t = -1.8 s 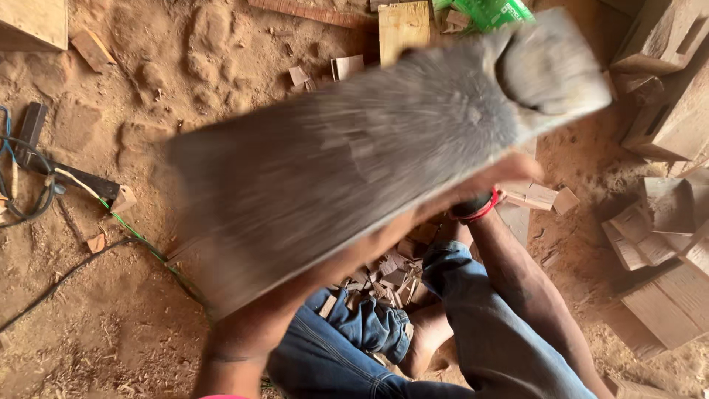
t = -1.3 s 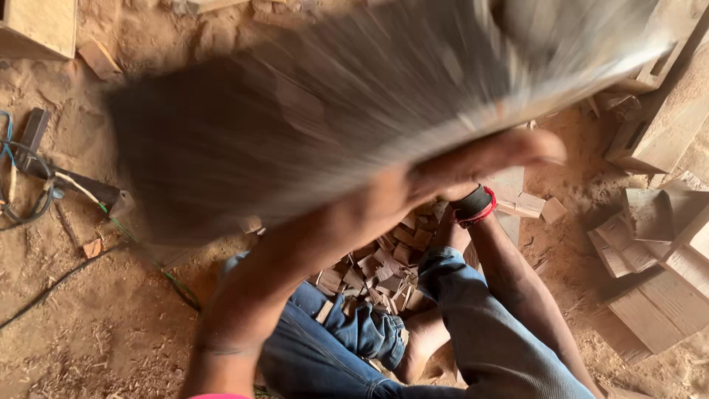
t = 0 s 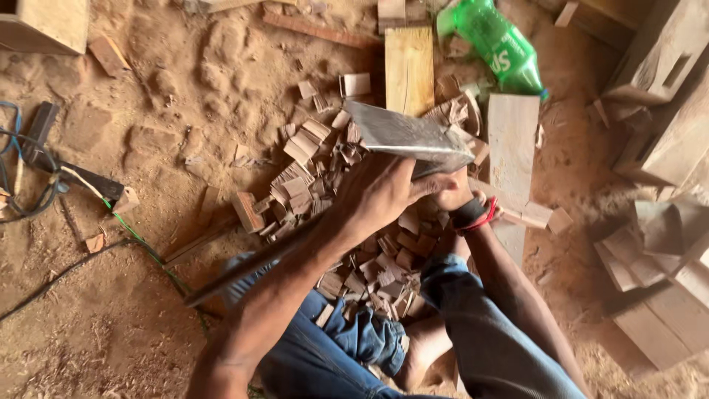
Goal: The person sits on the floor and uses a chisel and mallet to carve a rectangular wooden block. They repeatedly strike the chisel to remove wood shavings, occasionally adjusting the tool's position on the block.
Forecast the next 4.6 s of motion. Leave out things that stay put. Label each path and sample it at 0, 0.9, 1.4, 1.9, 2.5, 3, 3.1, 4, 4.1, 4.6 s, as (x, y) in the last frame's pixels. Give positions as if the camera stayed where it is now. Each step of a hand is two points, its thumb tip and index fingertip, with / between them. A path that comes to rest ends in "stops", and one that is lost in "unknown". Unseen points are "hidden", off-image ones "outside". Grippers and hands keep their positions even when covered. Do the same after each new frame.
steel adze hammer with dark wooden handle: (407, 136) (331, 179) (396, 121) (402, 117) (381, 119) (393, 134) (380, 127) (410, 127) (393, 108) (404, 121)
chisel with orange-red handle: hidden (467, 159) (473, 158) (478, 157) (488, 161) (497, 164) (573, 135) (462, 148) (455, 149) hidden
left hand: (454, 179)/(435, 138) (412, 187)/(393, 157) (446, 177)/(441, 138) (460, 185)/(435, 134) (447, 190)/(424, 145) (454, 183)/(427, 142) (457, 189)/(422, 159) (451, 169)/(424, 122) (451, 162)/(426, 112) (455, 167)/(428, 125)
right hand: (419, 181)/(413, 157) (436, 155)/(452, 151) (431, 169)/(443, 149) (443, 170)/(455, 141) (441, 175)/(451, 131) (479, 167)/(480, 142) (511, 146)/(505, 142) (424, 158)/(436, 124) (422, 155)/(435, 120) (425, 162)/(435, 120)

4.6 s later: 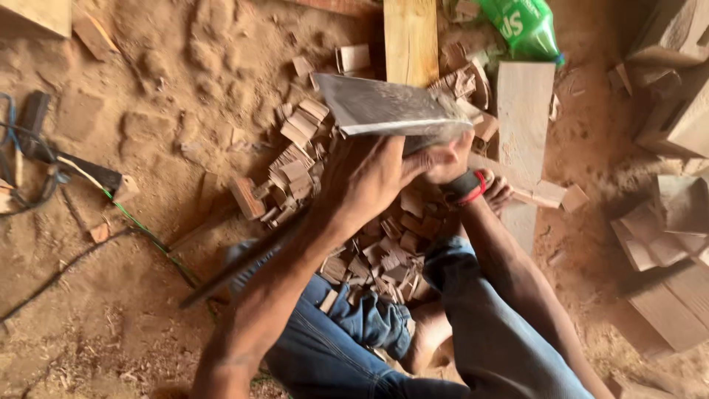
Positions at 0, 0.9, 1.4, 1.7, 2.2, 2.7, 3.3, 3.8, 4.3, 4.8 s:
steel adze hammer with dark wooden handle: (390, 111) (403, 118) (349, 138) (399, 116) (407, 112) (299, 165) (245, 206) (248, 205) (249, 215) (268, 214)
chisel with orange-red handle: hidden hidden hidden hidden hidden (568, 117) (471, 141) (518, 97) (455, 97) (453, 137)
left hand: (446, 157)/(416, 113) (447, 155)/(413, 133) (431, 197)/(392, 152) (463, 176)/(432, 129) (452, 164)/(433, 120) (402, 190)/(388, 150) (322, 231)/(323, 181) (352, 223)/(326, 181) (360, 215)/(341, 202) (314, 224)/(303, 206)
right hand: (420, 150)/(429, 104) (428, 146)/(418, 122) (447, 155)/(455, 137) (429, 148)/(436, 133) (427, 145)/(435, 135) (497, 107)/(506, 109) (427, 151)/(433, 144) (479, 104)/(505, 78) (413, 112)/(437, 103) (418, 148)/(434, 144)

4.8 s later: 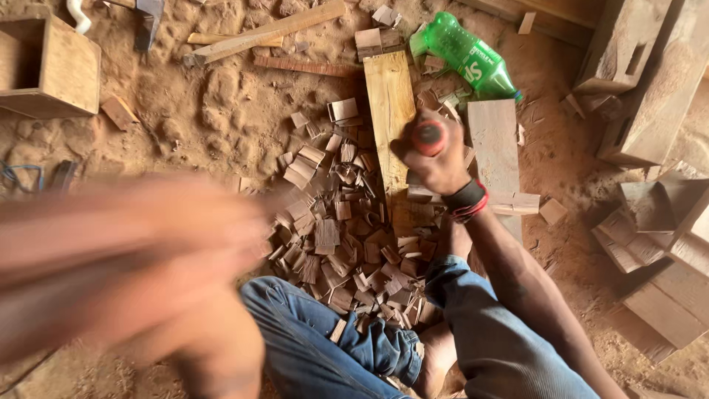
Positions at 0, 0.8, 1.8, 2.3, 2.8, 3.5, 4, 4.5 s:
steel adze hammer with dark wooden handle: (271, 202) (268, 143) (215, 31) (354, 145) (380, 160) (349, 175) (374, 139) (270, 182)
chisel with orange-red handle: (428, 137) (417, 153) (424, 157) (420, 169) (415, 174) (409, 180) (417, 171) (456, 91)
left hand: (311, 206)/(301, 196) (292, 167)/(279, 156) (328, 200)/(317, 198) (368, 203)/(359, 195) (368, 187)/(360, 173) (356, 209)/(348, 203) (371, 196)/(366, 178) (359, 162)/(345, 180)
right hand: (400, 151)/(412, 146) (399, 169)/(408, 158) (406, 174)/(412, 157) (413, 170)/(403, 144) (405, 174)/(400, 158) (399, 184)/(401, 153) (409, 164)/(411, 149) (418, 90)/(435, 95)

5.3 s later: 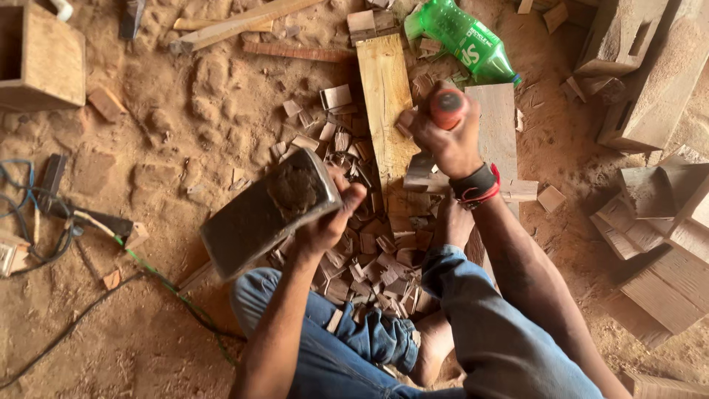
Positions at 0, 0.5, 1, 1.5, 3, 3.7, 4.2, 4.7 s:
steel adze hammer with dark wooden handle: (271, 213) (152, 31) (258, 252) (357, 119) (377, 173) (378, 157) (260, 199) (244, 233)
chisel with orange-red handle: (446, 109) (426, 148) (434, 154) (421, 157) (436, 175) (431, 182) (468, 92) (466, 97)
left hand: (357, 193)/(342, 208) (311, 168)/(298, 165) (312, 204)/(307, 182) (382, 203)/(373, 190) (372, 196)/(380, 176) (380, 197)/(377, 180) (350, 177)/(336, 191) (330, 191)/(317, 197)
right hand: (409, 123)/(419, 117) (400, 159)/(420, 158) (405, 169)/(416, 160) (408, 181)/(412, 144) (423, 190)/(414, 157) (420, 182)/(416, 155) (431, 93)/(444, 98) (421, 96)/(432, 102)

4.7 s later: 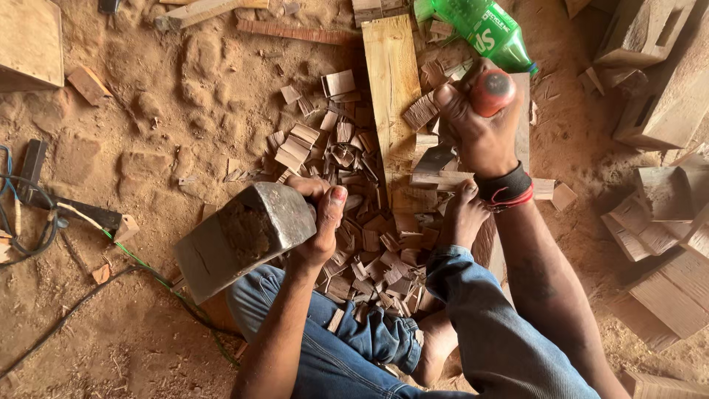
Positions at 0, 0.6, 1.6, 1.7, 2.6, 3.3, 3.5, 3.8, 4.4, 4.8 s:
steel adze hammer with dark wooden handle: (244, 238) (249, 243) (376, 148) (265, 113) (416, 183) (383, 144) (185, 75) (402, 160) (401, 160) (395, 143)
chisel with orange-red handle: (490, 93) (455, 95) (455, 169) (452, 164) (459, 179) (453, 168) (452, 169) (451, 179) (454, 177) (452, 156)
left hand: (337, 193)/(323, 199) (338, 193)/(324, 198) (392, 211)/(390, 188) (369, 213)/(367, 190) (399, 202)/(401, 180) (402, 201)/(389, 194) (372, 196)/(366, 173) (403, 191)/(397, 171) (393, 196)/(389, 180) (379, 195)/(381, 180)
right hand: (440, 92)/(451, 97) (412, 99)/(431, 98) (422, 174)/(427, 163) (423, 171)/(431, 164) (429, 185)/(444, 149) (432, 178)/(434, 157) (421, 173)/(433, 166) (426, 176)/(430, 161) (424, 175)/(432, 151) (430, 155)/(446, 129)

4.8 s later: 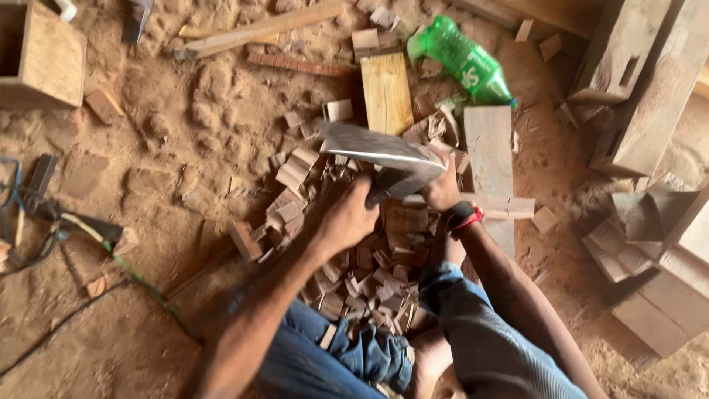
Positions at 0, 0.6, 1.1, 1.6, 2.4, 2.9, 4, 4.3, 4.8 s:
steel adze hammer with dark wooden handle: (384, 152) (265, 206) (239, 204) (256, 211) (262, 196) (357, 173) (401, 170) (355, 174) (350, 146)
chisel with orange-red handle: (437, 165) (428, 108) (414, 117) (423, 135) (416, 128) hidden (454, 200) (431, 187) (457, 179)
left hand: (370, 201)/(372, 187) (360, 195)/(341, 209) (335, 184)/(313, 208) (330, 209)/(323, 222) (354, 184)/(341, 197) (377, 188)/(377, 180) (403, 201)/(411, 171) (380, 188)/(376, 178) (403, 191)/(389, 176)
right hand: (418, 166)/(433, 143) (388, 115)/(408, 114) (379, 132)/(407, 131) (388, 149)/(402, 144) (384, 140)/(401, 141) (411, 184)/(412, 150) (429, 199)/(421, 179) (418, 189)/(416, 162) (436, 180)/(435, 146)

